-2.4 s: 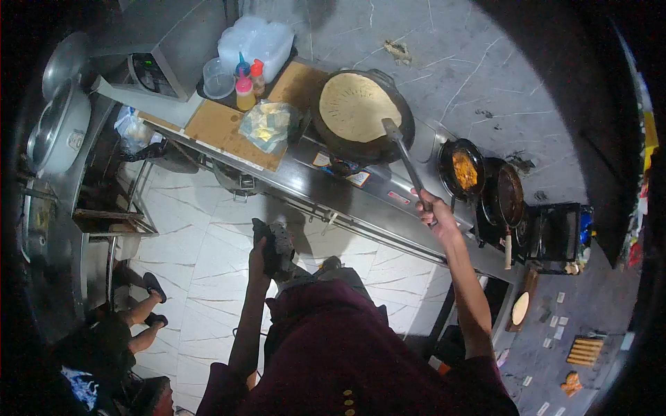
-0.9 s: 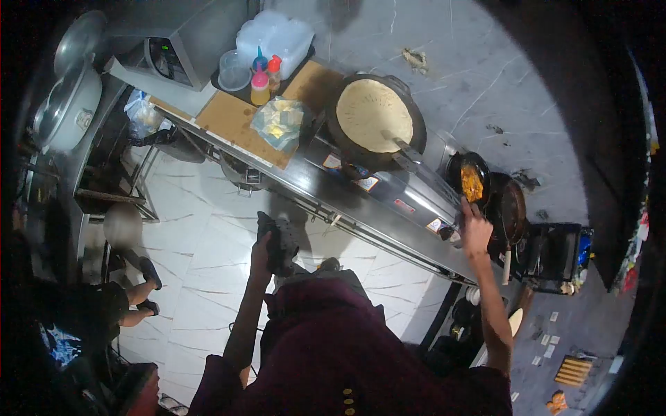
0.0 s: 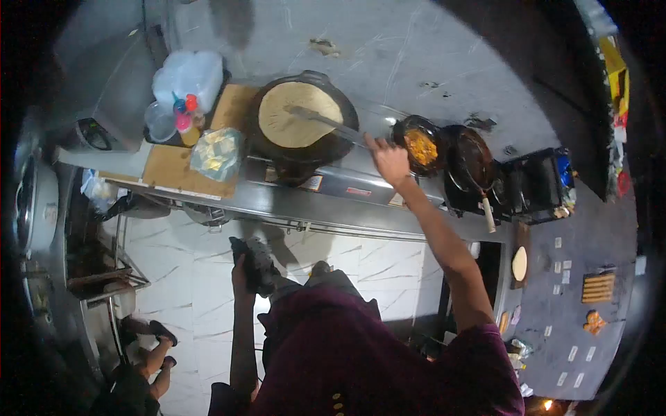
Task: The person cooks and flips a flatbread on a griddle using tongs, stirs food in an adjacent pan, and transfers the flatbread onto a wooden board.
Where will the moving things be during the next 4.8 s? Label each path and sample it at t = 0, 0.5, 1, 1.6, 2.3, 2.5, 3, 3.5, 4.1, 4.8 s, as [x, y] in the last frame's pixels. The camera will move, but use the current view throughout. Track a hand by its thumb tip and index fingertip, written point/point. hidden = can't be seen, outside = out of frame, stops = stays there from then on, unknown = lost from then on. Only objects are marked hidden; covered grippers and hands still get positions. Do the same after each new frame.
metal tongs: [335, 128] [350, 126] [351, 105] [361, 170] [370, 169] [368, 162] [361, 153] [336, 127] [342, 119] [346, 136]
round flatbread: [300, 114] [299, 103] [308, 75] [303, 114] [303, 114] [303, 114] [303, 114] [303, 114] [295, 107] [307, 105]
dark patterned cloth: [257, 264] [256, 262] [256, 264] [256, 267] [260, 252] [257, 262] [251, 261] [253, 265] [250, 264] [247, 273]
left hand: [243, 255]/[251, 246] [244, 254]/[254, 249] [243, 256]/[252, 251] [241, 258]/[252, 251] [249, 244]/[260, 241] [245, 256]/[252, 249] [238, 255]/[247, 251] [241, 259]/[247, 253] [239, 256]/[248, 252] [234, 266]/[243, 261]
right hand: [378, 153]/[368, 134] [376, 148]/[375, 136] [382, 129]/[371, 135] [391, 191]/[381, 201] [410, 197]/[405, 173] [412, 197]/[407, 172] [403, 188]/[398, 166] [370, 157]/[365, 137] [371, 133]/[373, 121] [376, 153]/[366, 156]

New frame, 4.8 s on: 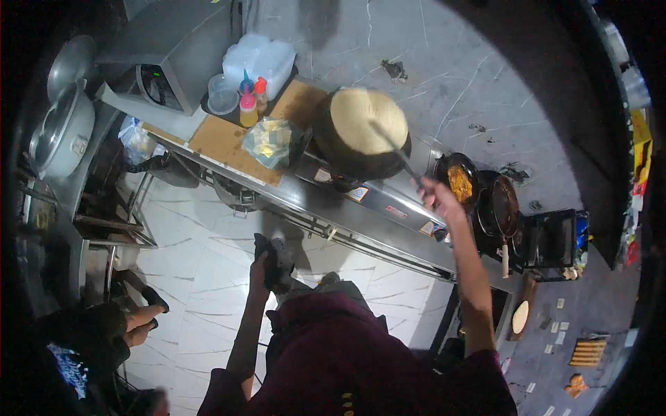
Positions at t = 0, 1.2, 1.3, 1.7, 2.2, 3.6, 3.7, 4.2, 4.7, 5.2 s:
metal tongs: [402, 158] [404, 235] [383, 219] [348, 223] [326, 223] [360, 221] [362, 224] [320, 238] [335, 241] [432, 235]
dark patterned cloth: [275, 262] [344, 244] [360, 255] [348, 255] [340, 253] [359, 254] [353, 256] [335, 261] [344, 275] [356, 295]
left hand: [264, 252]/[273, 250] [342, 254]/[338, 238] [351, 247]/[360, 248] [343, 257]/[348, 252] [333, 251]/[331, 250] [363, 262]/[357, 257] [356, 266]/[347, 259] [344, 271]/[338, 266] [349, 283]/[345, 278] [356, 297]/[353, 295]
right hand: [425, 180]/[415, 181] [393, 269]/[396, 259] [382, 270]/[391, 258] [366, 272]/[389, 249] [446, 244]/[445, 248] [365, 282]/[367, 276] [366, 280]/[372, 276] [344, 286]/[344, 280] [362, 287]/[351, 290] [436, 271]/[425, 271]

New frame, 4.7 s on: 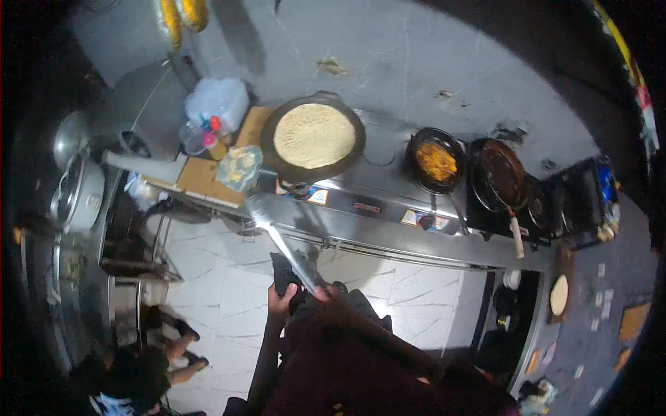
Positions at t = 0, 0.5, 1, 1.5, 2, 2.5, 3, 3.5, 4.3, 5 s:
metal tongs: [283, 245] [384, 224] [386, 230] [372, 189] [350, 176] [328, 162] [358, 138] [333, 167] [374, 166] [361, 174]
round flatbread: [314, 135] [314, 135] [314, 135] [314, 135] [314, 135] [309, 133] [335, 111] [294, 138] stops
dark patterned cloth: [290, 277] [306, 297] [306, 291] [262, 279] [229, 267] [237, 272] [244, 268] [235, 269] [236, 267] [236, 274]
left hand: [294, 284]/[294, 281] [302, 298]/[306, 297] [303, 292]/[305, 289] [256, 278]/[265, 279] [226, 265]/[234, 266] [232, 269]/[239, 273] [239, 266]/[246, 267] [231, 268]/[240, 268] [233, 266]/[240, 266] [232, 271]/[239, 274]
right hand: [316, 289]/[310, 293] [397, 264]/[388, 265] [406, 262]/[390, 266] [398, 203]/[401, 221] [373, 196]/[374, 210] [342, 172]/[334, 178] [370, 154]/[362, 160] [361, 195]/[361, 176] [400, 186]/[402, 203] [391, 186]/[394, 198]

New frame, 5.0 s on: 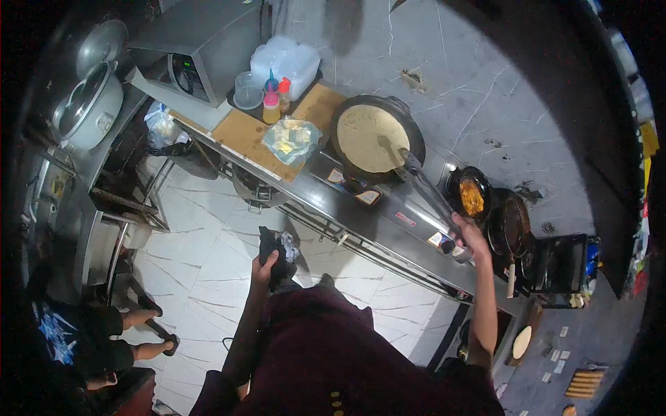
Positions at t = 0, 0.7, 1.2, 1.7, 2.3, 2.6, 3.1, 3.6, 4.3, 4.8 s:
metal tongs: [431, 194] [393, 163] [438, 142] [419, 178] [417, 174] [407, 162] [430, 155] [408, 172] [392, 183] [392, 195]
round flatbread: [373, 138] [376, 136] [439, 118] [383, 140] [383, 143] [383, 143] [393, 127] [392, 134] [384, 139] [384, 139]
dark patterned cloth: [278, 254] [290, 251] [289, 248] [284, 249] [289, 248] stops
left hand: [275, 250]/[279, 254] [287, 248]/[291, 250] [286, 247]/[287, 247] [282, 246]/[286, 248] [289, 246]/[294, 245] stops
right hand: [455, 213]/[452, 224] [406, 181]/[401, 189] [445, 178]/[446, 177] [437, 214]/[445, 199] [432, 211]/[438, 194] [423, 195]/[428, 178] [441, 169]/[442, 169] [422, 197]/[413, 198] [405, 212]/[401, 216] [409, 223]/[401, 225]

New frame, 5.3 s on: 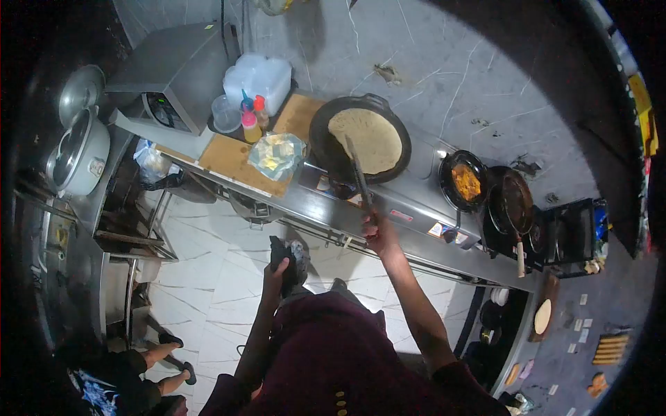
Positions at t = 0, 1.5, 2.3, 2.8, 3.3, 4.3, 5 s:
metal tongs: [361, 182] [419, 185] [402, 175] [410, 176] [417, 176] [392, 170] [425, 169]
right hand: [372, 208]/[362, 204] [431, 218]/[424, 221] [414, 199]/[409, 203] [421, 199]/[417, 202] [427, 202]/[423, 205] [409, 204]/[407, 206] [441, 196]/[442, 197]

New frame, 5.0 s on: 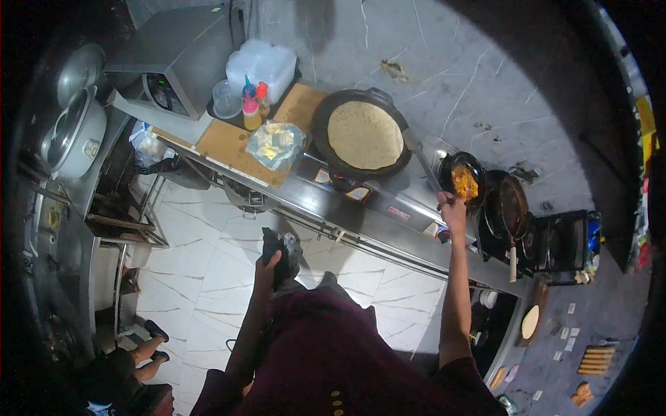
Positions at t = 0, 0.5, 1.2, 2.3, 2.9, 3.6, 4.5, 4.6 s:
metal tongs: [426, 168] [418, 169] [404, 169] [406, 181] [407, 178] [413, 184] [421, 155] [431, 147]
round flatbread: [365, 135] [365, 135] [355, 134] [358, 132] [368, 134] [373, 135] [398, 133] [420, 128]
right hand: [441, 196]/[441, 198] [431, 193]/[426, 195] [417, 197]/[421, 188] [418, 211]/[424, 203] [418, 210]/[415, 212] [431, 211]/[426, 213] [430, 187]/[425, 189] [436, 184]/[436, 182]

